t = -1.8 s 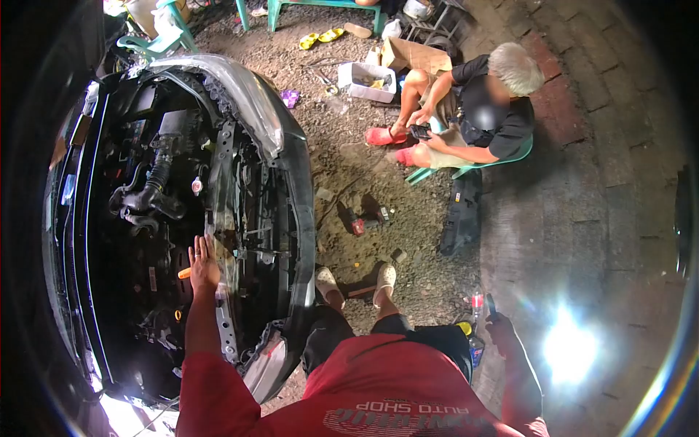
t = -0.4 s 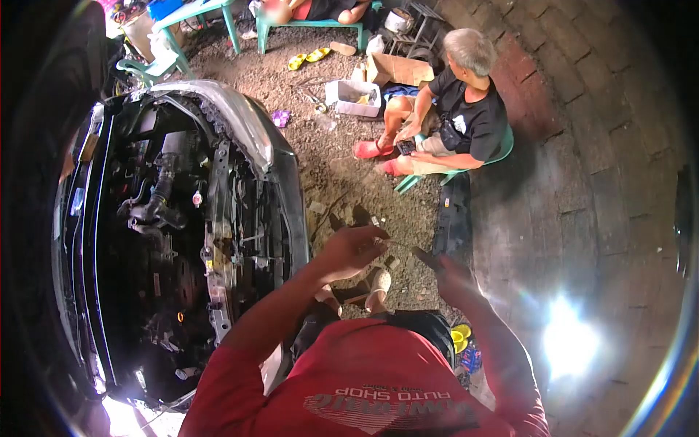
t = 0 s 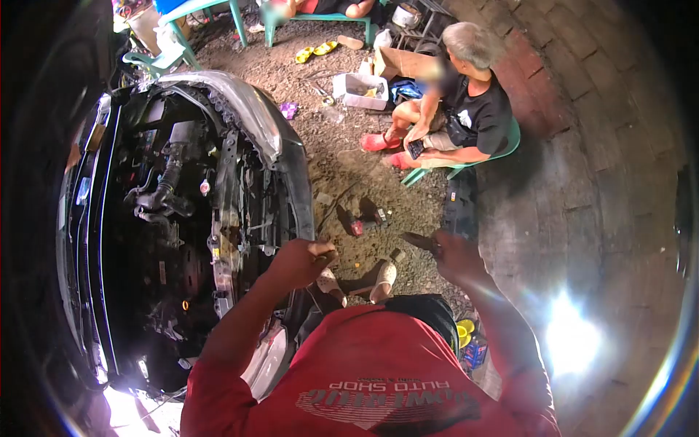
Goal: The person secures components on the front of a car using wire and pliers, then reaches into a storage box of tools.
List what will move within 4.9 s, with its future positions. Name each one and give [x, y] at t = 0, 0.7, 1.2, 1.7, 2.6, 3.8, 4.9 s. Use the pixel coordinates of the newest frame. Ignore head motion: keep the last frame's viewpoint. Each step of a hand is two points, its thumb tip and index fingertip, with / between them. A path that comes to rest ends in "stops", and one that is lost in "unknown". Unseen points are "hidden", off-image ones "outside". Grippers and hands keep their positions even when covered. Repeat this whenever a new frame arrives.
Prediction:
red-handled pliers: [426, 244] [411, 246] [400, 262] [378, 280] [391, 206] [369, 236] [298, 253]
orange-handled screwdriver: [320, 253] [317, 250] [305, 251] [280, 254] [277, 322] [254, 266] [271, 271]
left hand: [334, 258]/[330, 252] [336, 254]/[346, 246] [322, 260]/[330, 253] [310, 263]/[316, 260] [278, 288]/[277, 281] [265, 268]/[262, 273] [279, 275]/[280, 279]
right hand: [444, 247]/[440, 240] [427, 252]/[423, 241] [413, 273]/[401, 253] [390, 302]/[371, 286] [399, 224]/[387, 212] [378, 244]/[373, 239] [293, 258]/[294, 259]

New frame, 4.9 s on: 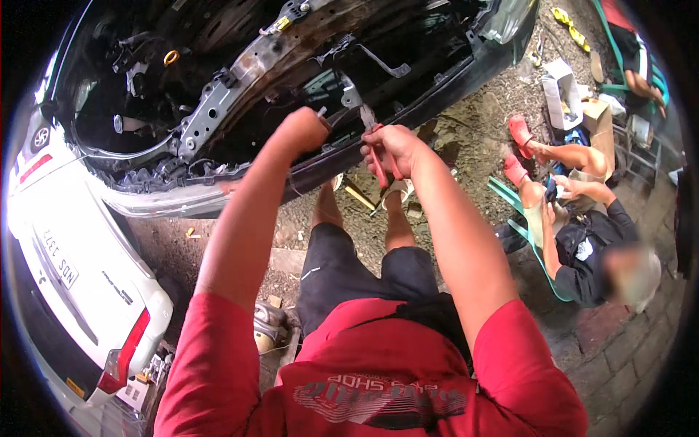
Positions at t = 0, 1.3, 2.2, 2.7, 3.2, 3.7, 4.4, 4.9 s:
red-handled pliers: [376, 142] [440, 167] [477, 189] [560, 280] [616, 376] hidden [639, 370] hidden
orange-handled screwdriver: [320, 114] [392, 187] [369, 237] [329, 367] outside hidden hidden hidden
thin bent metal wire: [295, 186] [370, 127] [403, 160] [481, 292] [574, 424] hidden outside hidden
left hand: [323, 130]/[318, 132] [381, 146]/[387, 144] [391, 187]/[391, 183] [421, 338]/[417, 324] outside outside unknown
right hand: [364, 139]/[363, 140] [442, 182]/[422, 168] [485, 219]/[469, 191] [554, 277]/[588, 264] unknown

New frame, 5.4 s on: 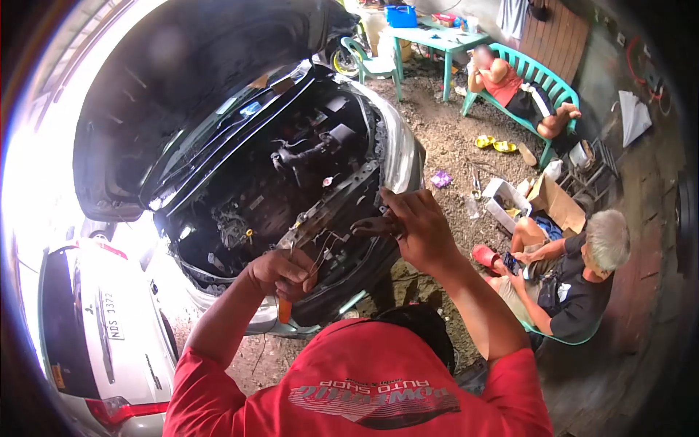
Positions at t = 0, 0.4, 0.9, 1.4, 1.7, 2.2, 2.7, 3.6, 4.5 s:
red-handled pliers: [382, 226] [375, 231] [371, 263] [371, 256] [358, 239] [387, 256] [391, 278] [386, 281] [382, 278]
orange-handled screwdriver: [285, 306] [300, 318] [309, 337] [308, 336] [313, 335] [307, 310] [269, 256] [301, 271] [280, 264]
thin bent metal wire: [325, 247] [335, 268] [343, 313] [341, 302] [332, 274] [348, 268] [351, 281] [358, 275] hidden
left hand: [302, 274]/[303, 290] [310, 292]/[313, 305] [322, 306]/[320, 322] [321, 307]/[319, 324] [318, 303]/[316, 322] [312, 297]/[328, 302] [340, 300]/[340, 246] [344, 299]/[348, 269] [338, 288]/[346, 255]
right hand: [398, 224]/[386, 187] [393, 222]/[374, 187] [378, 238]/[350, 223] [372, 232]/[375, 221] [362, 239]/[368, 223] [390, 264]/[396, 252] [393, 286]/[400, 279] [390, 296]/[383, 282] [376, 298]/[380, 297]

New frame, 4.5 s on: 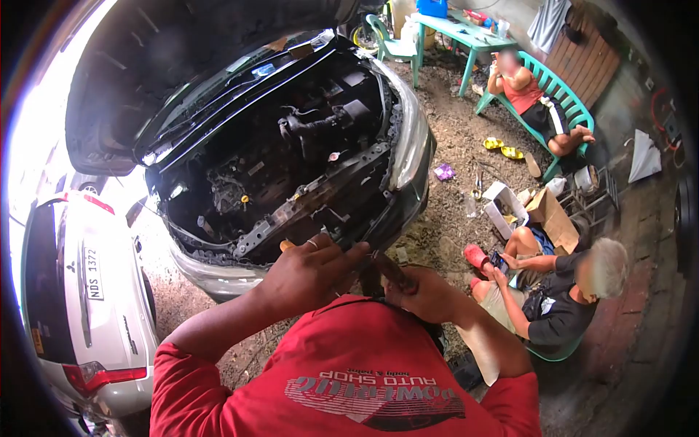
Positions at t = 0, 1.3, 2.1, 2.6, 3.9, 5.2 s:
red-handled pliers: [395, 273] [392, 279] [385, 260] [385, 256] [430, 241] [366, 261]
orange-handled screwdriver: [289, 247] [324, 260] [335, 248] [297, 268] hidden [341, 263]
left hand: [350, 280]/[366, 246] [348, 276]/[346, 286] [349, 264]/[351, 259] [351, 269]/[349, 247] [342, 258]/[343, 234] [345, 233]/[351, 236]
right hand: [387, 295]/[390, 293] [393, 294]/[391, 278] [389, 272]/[391, 262] [388, 269]/[391, 257] [424, 261]/[429, 243] [359, 264]/[360, 254]

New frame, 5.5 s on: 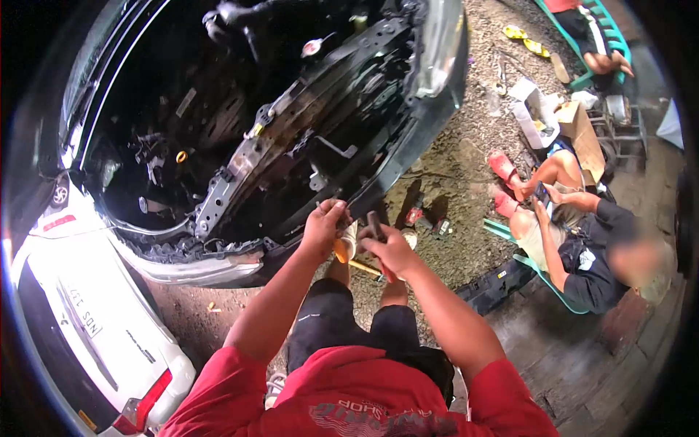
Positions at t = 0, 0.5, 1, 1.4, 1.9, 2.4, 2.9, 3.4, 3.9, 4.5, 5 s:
red-handled pliers: [379, 235] [371, 217] [373, 217] [374, 215] [374, 212] [370, 210] [373, 205] [370, 202] [369, 229] [634, 224] [558, 349]
orange-handled screwdriver: [340, 248] [322, 231] [316, 227] [320, 225] [319, 225] [322, 227] [322, 226] [322, 225] [320, 232] [324, 300] [502, 398]
thin bent metal wire: [349, 213] [347, 206] [348, 202] [350, 202] [351, 202] [347, 202] [349, 199] [347, 199] [339, 225] [389, 249] [577, 343]
left hand: [341, 202]/[345, 207] [335, 199]/[334, 205] [335, 192]/[334, 199] [336, 190]/[336, 198] [336, 189]/[337, 196] [336, 190]/[337, 195] [336, 192]/[337, 197] [336, 189]/[336, 197] [331, 234]/[332, 221] [354, 299]/[352, 278] [547, 373]/[547, 356]
right hand: [364, 242]/[361, 238] [359, 221]/[361, 223] [362, 219]/[364, 221] [364, 217]/[366, 220] [364, 217]/[366, 218] [355, 212]/[363, 216] [361, 210]/[364, 213] [356, 205]/[359, 209] [359, 236]/[365, 235] [635, 212]/[630, 171] [546, 378]/[539, 340]

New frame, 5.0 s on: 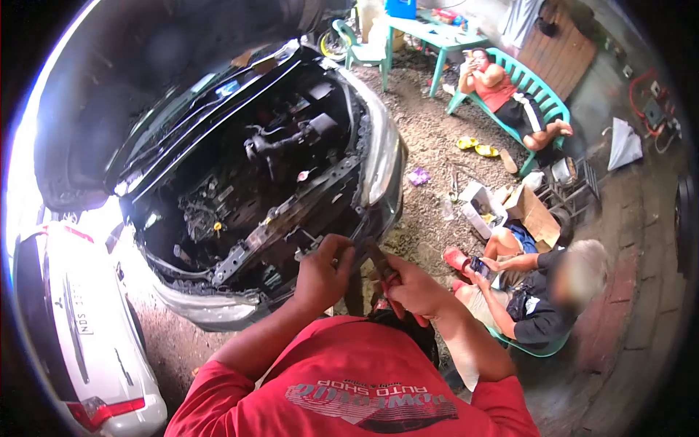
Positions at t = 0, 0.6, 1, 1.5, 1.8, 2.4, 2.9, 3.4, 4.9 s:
red-handled pliers: [389, 276] [437, 277] [451, 307] [452, 324] [462, 335] [454, 323] [441, 320] [432, 315] [419, 352]
orange-handled screwdriver: [335, 262] hidden hidden hidden hidden [447, 305] [432, 302] hidden [277, 314]
thin bent metal wire: [360, 243] hidden hidden hidden hidden [454, 306] [437, 306] [422, 307] hidden
left hand: [350, 252]/[346, 245] [425, 276]/[426, 271] [442, 305]/[449, 302] [450, 325]/[460, 315] [455, 313]/[455, 308] [450, 304]/[449, 300] [433, 307]/[427, 304] [415, 310]/[410, 304] [303, 304]/[303, 302]
right hand: [390, 295]/[374, 271] [440, 294]/[441, 261] [445, 320]/[447, 301] [445, 330]/[451, 327] [460, 344]/[460, 338] [451, 334]/[451, 324] [437, 329]/[446, 326] [429, 326]/[435, 319] [415, 356]/[418, 351]

